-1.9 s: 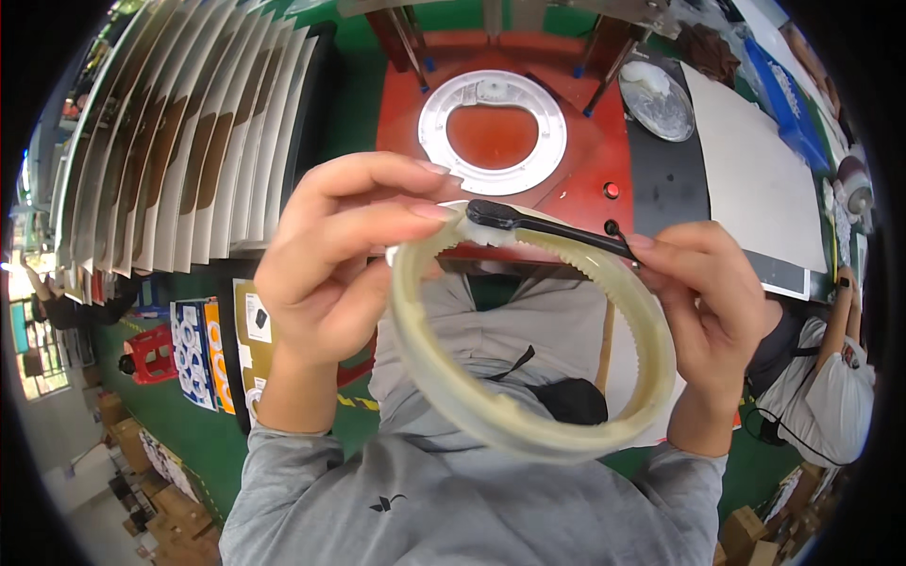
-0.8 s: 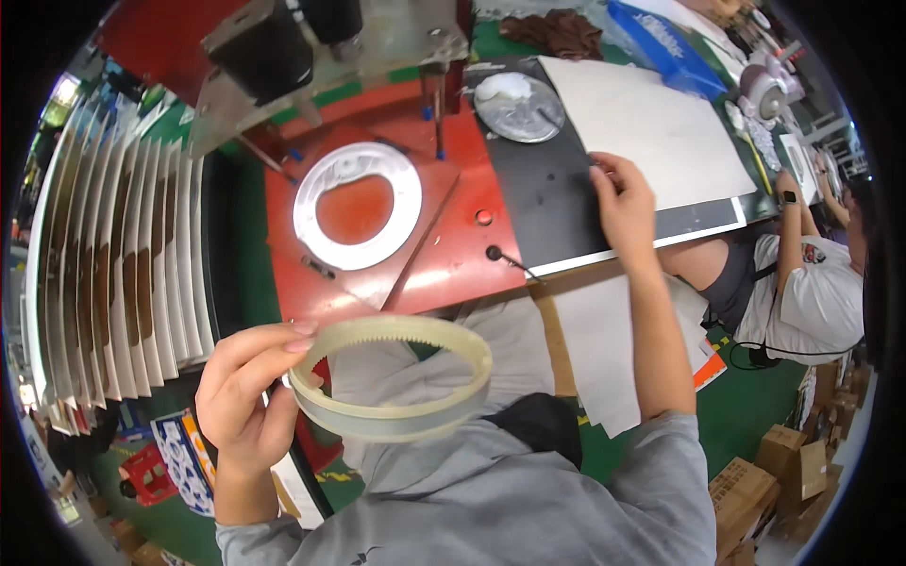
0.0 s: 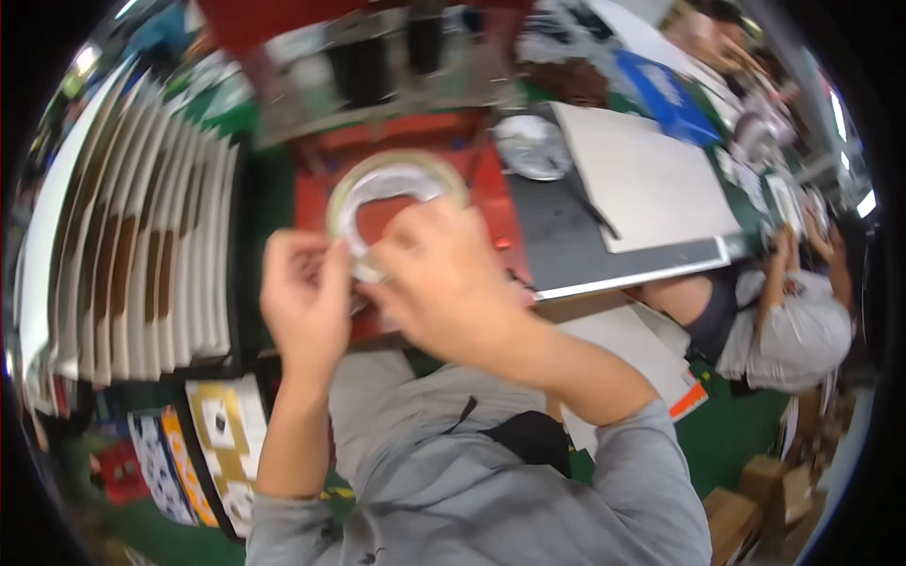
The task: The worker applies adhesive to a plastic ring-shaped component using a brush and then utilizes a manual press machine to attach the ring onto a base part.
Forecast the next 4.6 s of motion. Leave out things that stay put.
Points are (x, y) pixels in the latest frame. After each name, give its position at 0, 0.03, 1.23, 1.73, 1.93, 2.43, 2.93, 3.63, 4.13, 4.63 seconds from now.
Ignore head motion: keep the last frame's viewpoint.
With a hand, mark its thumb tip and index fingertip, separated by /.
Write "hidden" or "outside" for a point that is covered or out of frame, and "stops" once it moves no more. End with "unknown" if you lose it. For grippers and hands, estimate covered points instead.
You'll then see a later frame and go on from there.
yellowish toothed plastic ring: (398, 212) (397, 207) (394, 201) (378, 202) (391, 201) stops
manual press head with lever and clear plate: (361, 68) (361, 68) hidden (401, 100) (415, 91) (369, 125) stops
left hand: (338, 244)/(324, 246) (341, 239)/(328, 245) (428, 231)/(398, 202) (405, 224)/(380, 199) (427, 232)/(409, 195) (325, 290)/(298, 257) (316, 290)/(293, 258) (380, 281)/(376, 269) (359, 276)/(357, 265) (365, 274)/(364, 262)

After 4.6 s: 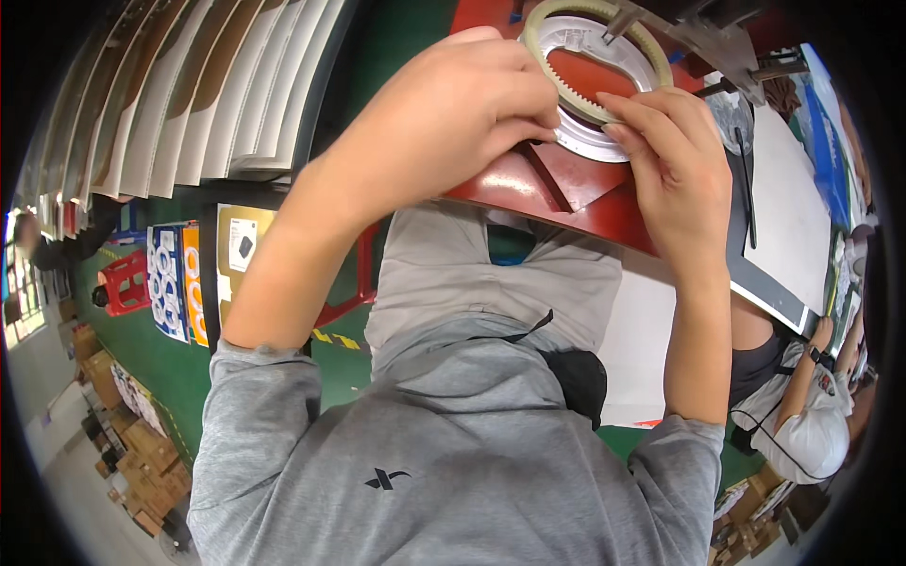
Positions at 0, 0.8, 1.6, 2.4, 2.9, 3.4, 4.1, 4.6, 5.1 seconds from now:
yellowish toothed plastic ring: (597, 59) (605, 75) (594, 80) (597, 106) (592, 88) (568, 84) (618, 257) (790, 236) (810, 250)
white ring-shaped base: (592, 85) (592, 85) (592, 83) (593, 106) (593, 87) (574, 86) (619, 245) (790, 237) (810, 250)
left hand: (538, 130)/(544, 115) (514, 160)/(547, 113) (530, 64)/(539, 39) (544, 61)/(552, 34) (538, 56)/(518, 26) (524, 62)/(505, 47) (545, 313)/(562, 238) (303, 239)/(304, 235) (276, 336)/(266, 338)
right hand: (618, 126)/(614, 102) (603, 144)/(602, 121) (584, 153)/(580, 125) (606, 78)/(640, 46) unknown

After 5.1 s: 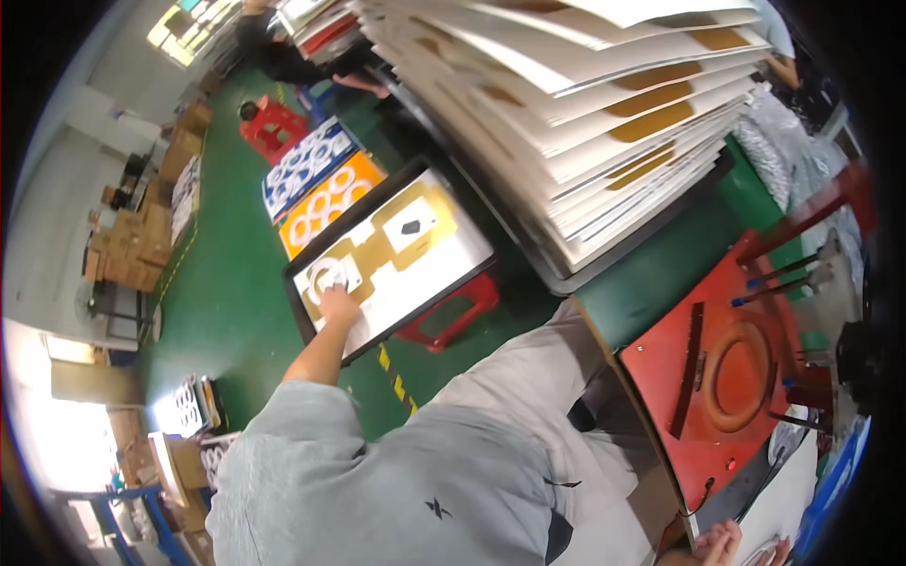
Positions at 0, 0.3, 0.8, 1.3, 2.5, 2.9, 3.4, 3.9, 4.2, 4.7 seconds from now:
white ring-shaped base: (327, 279) (335, 292) (602, 353) (746, 373) stops
large white cardboard sheet: (623, 10) (623, 10) (623, 10) (623, 10) outside outside outside (649, 481) (601, 539) (615, 530)
yellowish toothed plastic ring: hidden hidden hidden hidden hidden hidden hidden (521, 241) (552, 481) (554, 444)
left hand: (349, 300)/(340, 293) (355, 309)/(337, 298) (540, 347)/(579, 313) (715, 437)/(752, 409) outside outside unknown
right hand: (708, 535)/(715, 526) (643, 509)/(647, 493) (621, 485)/(626, 469) (696, 479)/(706, 464) outside/(642, 13) (645, 10)/(648, 8) unknown

